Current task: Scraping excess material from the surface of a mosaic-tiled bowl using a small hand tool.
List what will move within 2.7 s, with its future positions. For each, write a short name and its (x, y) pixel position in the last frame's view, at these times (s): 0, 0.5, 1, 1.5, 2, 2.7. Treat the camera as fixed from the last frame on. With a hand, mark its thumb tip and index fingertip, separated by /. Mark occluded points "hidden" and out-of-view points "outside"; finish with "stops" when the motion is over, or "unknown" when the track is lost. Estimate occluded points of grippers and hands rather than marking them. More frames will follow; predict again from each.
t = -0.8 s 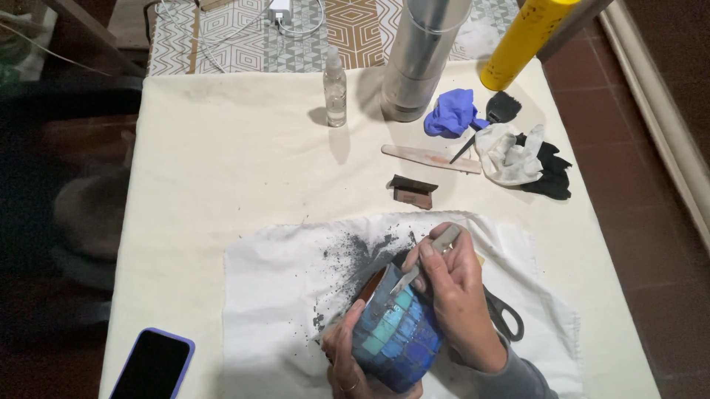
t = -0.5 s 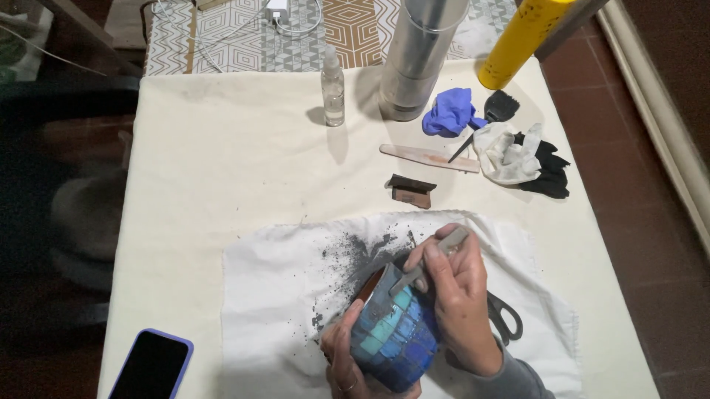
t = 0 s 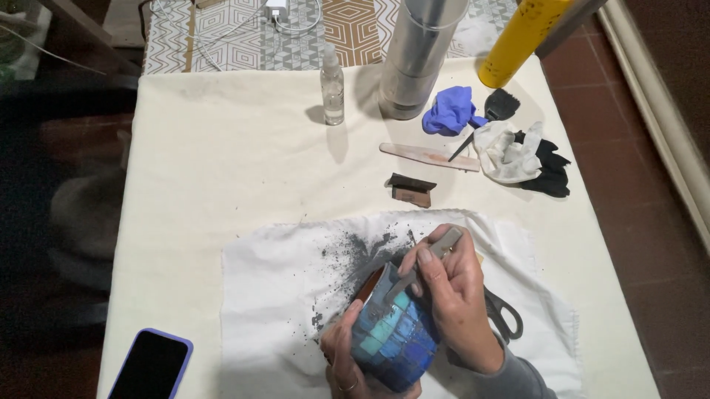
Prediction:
small gray scraping knife: (426, 262) (429, 261) (421, 265) (416, 272) (415, 268) (423, 263)
left hand: (405, 338)/(355, 321) (423, 350)/(352, 326) (410, 347)/(351, 322) (415, 360)/(352, 319) (410, 344)/(348, 318) (410, 347)/(353, 321)
right hand: (422, 252)/(427, 240) (425, 249)/(430, 235) (418, 258)/(429, 243) (406, 271)/(422, 254) (410, 263)/(413, 245) (421, 248)/(422, 239)

